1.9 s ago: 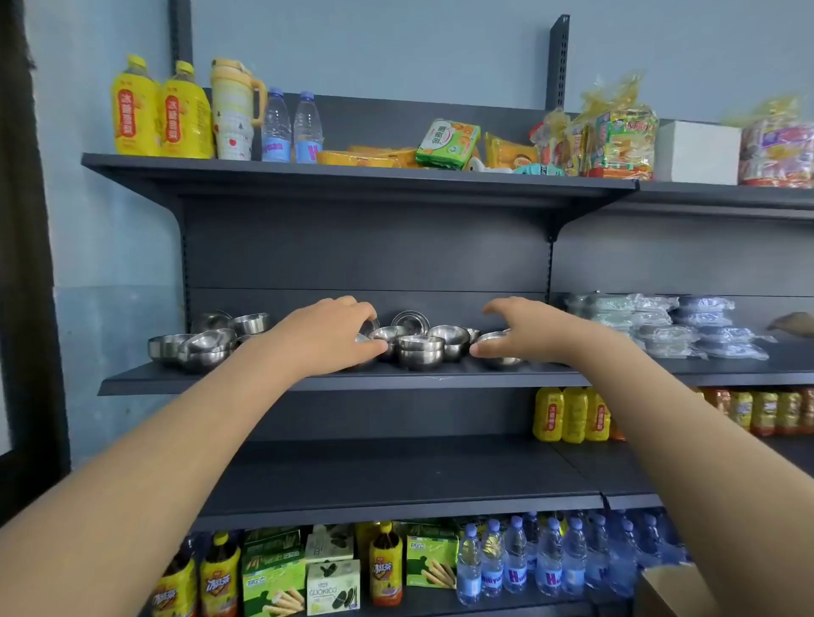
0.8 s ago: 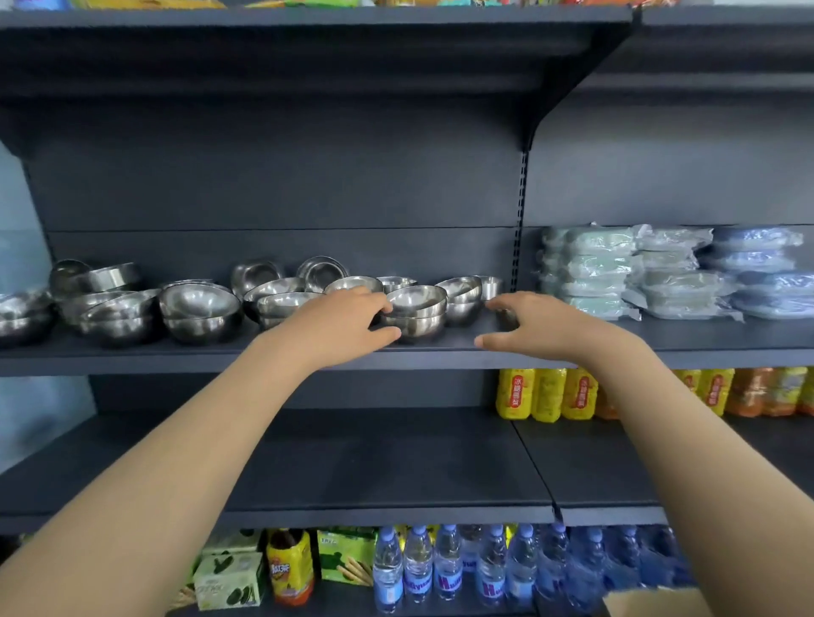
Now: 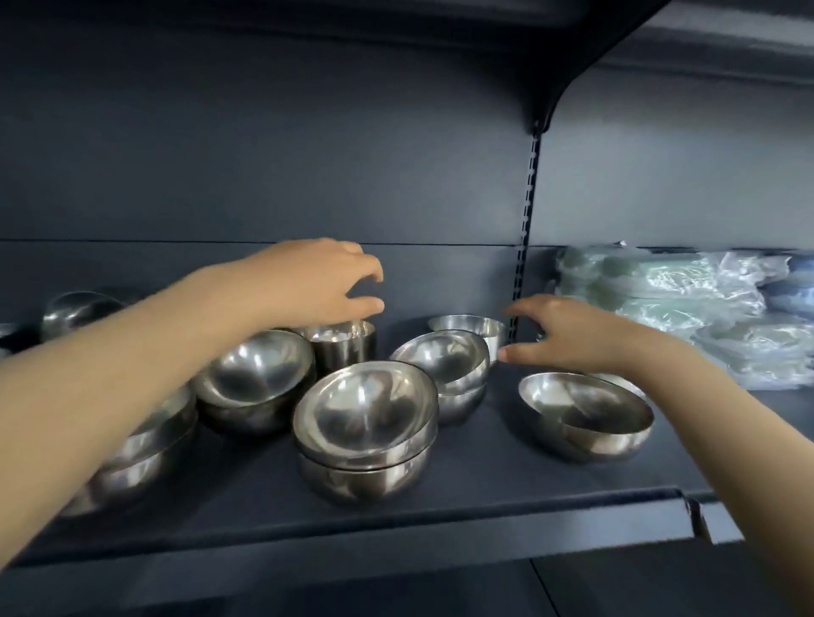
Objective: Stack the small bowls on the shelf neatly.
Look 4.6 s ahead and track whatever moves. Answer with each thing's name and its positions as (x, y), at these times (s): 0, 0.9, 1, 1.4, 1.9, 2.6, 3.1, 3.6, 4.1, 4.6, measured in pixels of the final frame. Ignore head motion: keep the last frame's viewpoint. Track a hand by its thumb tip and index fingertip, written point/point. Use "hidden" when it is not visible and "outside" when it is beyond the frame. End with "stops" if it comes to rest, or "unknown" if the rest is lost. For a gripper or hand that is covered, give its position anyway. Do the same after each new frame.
nested pair of steel bowls: (443, 373) (445, 368) (445, 366) (438, 366) (440, 317) (567, 311) (599, 358) (580, 379) (546, 369) (539, 382)
left hand: (389, 296)/(390, 271) (418, 361)/(408, 335) (431, 365)/(410, 355) (419, 377)/(413, 354) (421, 308)/(408, 281) (538, 312)/(516, 263) (561, 360)/(552, 344) (579, 390)/(526, 350) (538, 381)/(482, 356) (556, 435)/(520, 431)
right hand: (495, 350)/(498, 315) (472, 382)/(436, 322) (472, 380)/(438, 318) (459, 387)/(430, 332) (467, 340)/(458, 304) (580, 325)/(581, 284) (614, 370)/(602, 344) (589, 415)/(589, 359) (557, 403)/(561, 365) (598, 425)/(593, 370)

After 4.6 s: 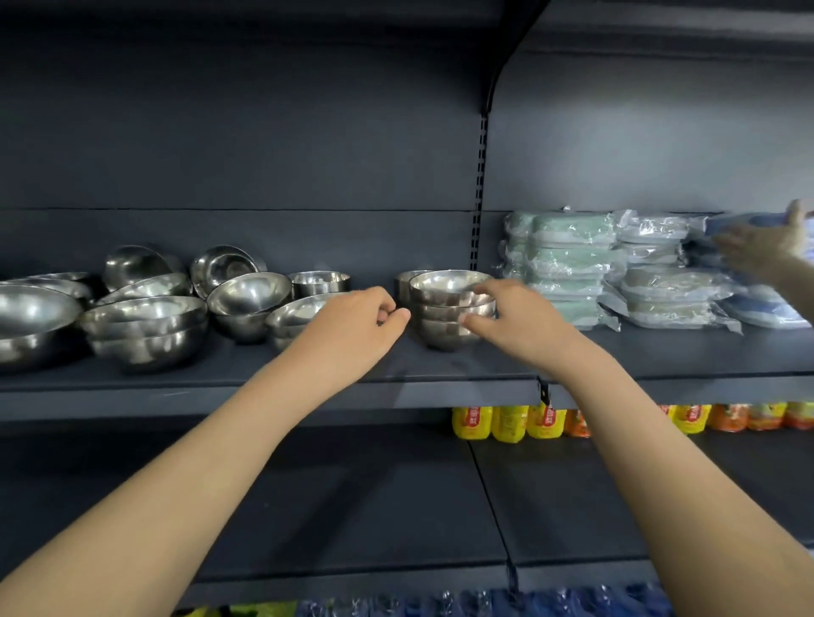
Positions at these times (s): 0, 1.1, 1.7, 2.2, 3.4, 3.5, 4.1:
nested pair of steel bowls: (296, 321) (296, 321) (319, 325) (362, 253) (455, 272) (450, 270) (449, 277)
left hand: (405, 307)/(397, 314) (208, 338)/(215, 313) (286, 337)/(296, 297) (321, 257)/(329, 223) (412, 278)/(402, 250) (394, 277)/(395, 256) (109, 303)/(139, 293)
right hand: (456, 316)/(470, 287) (268, 337)/(312, 288) (305, 347)/(347, 279) (334, 285)/(398, 204) (452, 268)/(480, 229) (445, 267)/(469, 233) (225, 312)/(272, 269)

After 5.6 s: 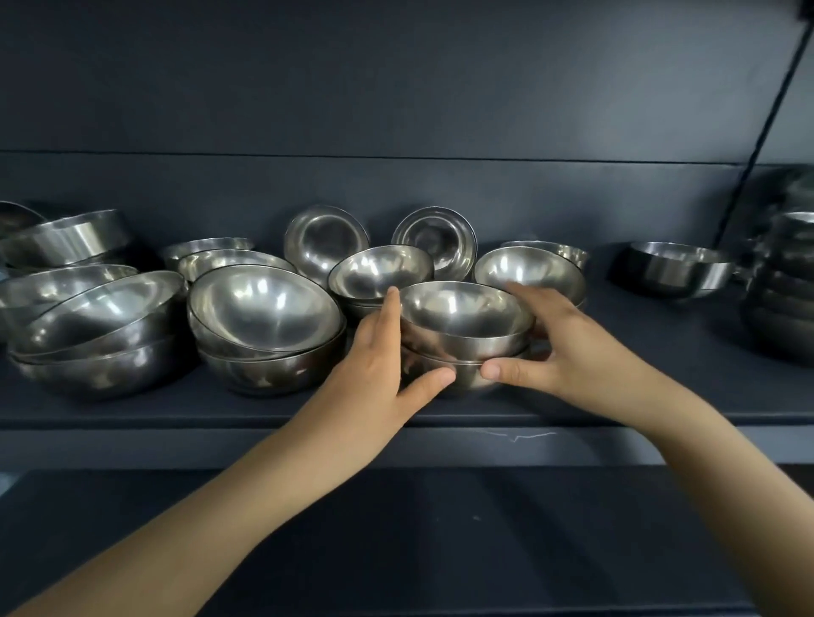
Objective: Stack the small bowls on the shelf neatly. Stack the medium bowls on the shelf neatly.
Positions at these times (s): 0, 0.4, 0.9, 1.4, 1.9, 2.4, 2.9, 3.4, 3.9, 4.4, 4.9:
nested pair of steel bowls: (464, 332) (518, 308) (799, 229) outside outside outside stops
left hand: (455, 364)/(397, 271) (509, 352)/(453, 228) outside/(752, 105) outside outside outside outside/(772, 248) unknown
right hand: (479, 371)/(491, 276) (548, 371)/(566, 276) outside outside outside outside outside outside outside/(242, 441) (223, 349)/(273, 284) (225, 363)/(281, 274)

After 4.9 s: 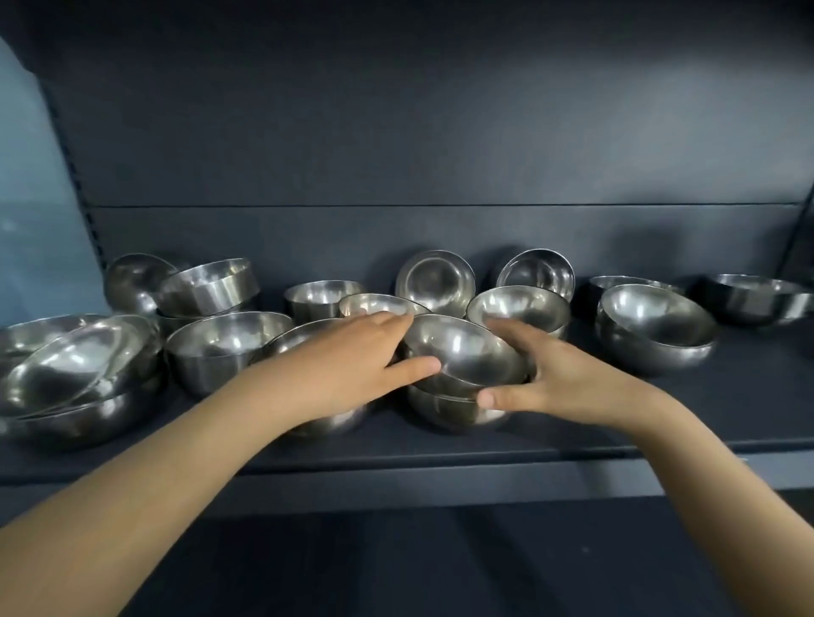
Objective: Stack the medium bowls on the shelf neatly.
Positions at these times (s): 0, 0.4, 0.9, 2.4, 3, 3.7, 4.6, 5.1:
nested pair of steel bowls: (460, 369) (469, 370) (505, 354) (520, 300) stops
nested pair of steel bowls: (312, 375) (312, 375) (312, 375) (312, 375) (312, 375) (311, 376) (354, 349) (517, 222)
left hand: (442, 363)/(424, 307) (437, 410)/(426, 332) (482, 390)/(473, 327) (473, 297)/(465, 275) (249, 366)/(251, 330) (273, 400)/(257, 336) (319, 396)/(295, 306) (501, 238)/(485, 213)
right hand: (478, 405)/(467, 319) (476, 418)/(477, 316) (537, 408)/(529, 305) (529, 294)/(529, 257) (337, 368)/(342, 318) (277, 425)/(337, 315) (325, 420)/(393, 307) (523, 238)/(542, 194)

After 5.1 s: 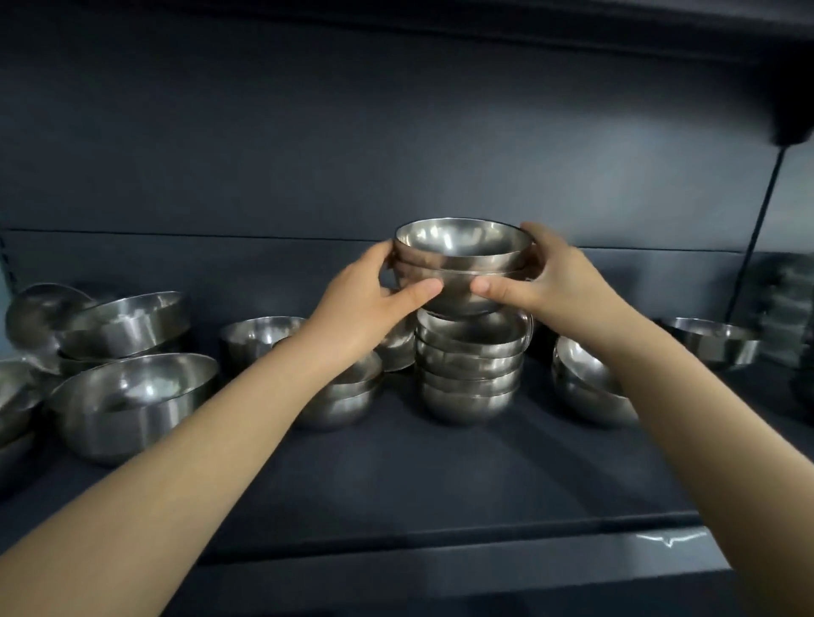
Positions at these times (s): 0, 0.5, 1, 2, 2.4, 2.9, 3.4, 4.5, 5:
nested pair of steel bowls: (463, 265) (473, 303) stops
nested pair of steel bowls: (15, 420) (15, 420) (15, 420) (15, 420) (15, 420) outside outside (311, 302) (334, 337)
left hand: (443, 282)/(426, 254) (451, 325)/(438, 296) (440, 309)/(424, 289) (20, 461)/(53, 441) outside outside outside (266, 294)/(278, 276) (306, 356)/(303, 327)
right hand: (463, 284)/(488, 236) (480, 323)/(501, 279) (491, 300)/(511, 273) (229, 449)/(286, 386) outside/(39, 383) outside outside (267, 324)/(359, 268) (329, 372)/(385, 308)

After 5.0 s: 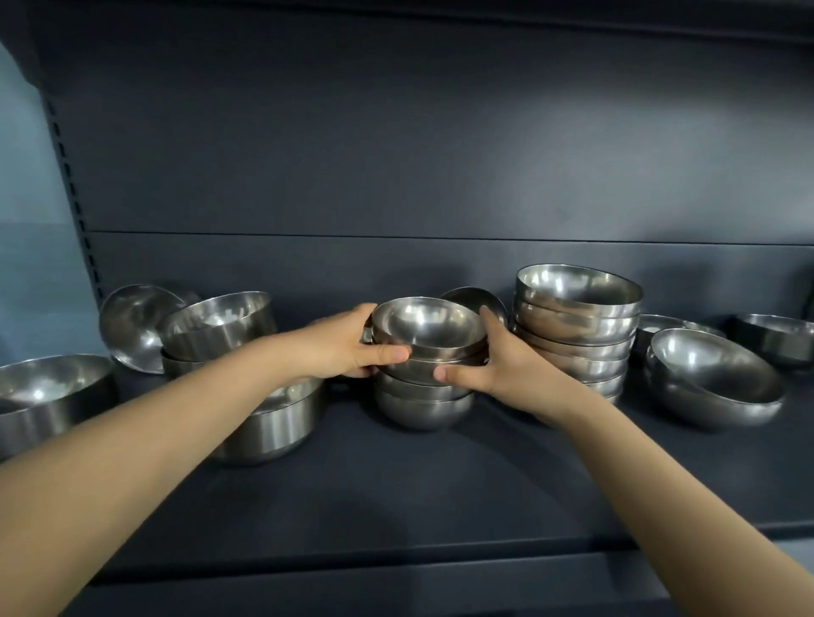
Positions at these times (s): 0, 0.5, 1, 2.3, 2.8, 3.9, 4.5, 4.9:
nested pair of steel bowls: (715, 377) (715, 377) (715, 377) (715, 377) (716, 378) outside (550, 261) (427, 267)
left hand: (417, 359)/(405, 329) (412, 352)/(387, 312) (412, 355)/(401, 347) outside/(771, 376) (748, 389)/(677, 329) outside (609, 286)/(475, 193) (441, 286)/(377, 226)
right hand: (437, 374)/(477, 308) (422, 377)/(475, 313) (493, 409)/(504, 367) outside (771, 386)/(733, 344) outside (610, 272)/(595, 214) (431, 271)/(450, 243)

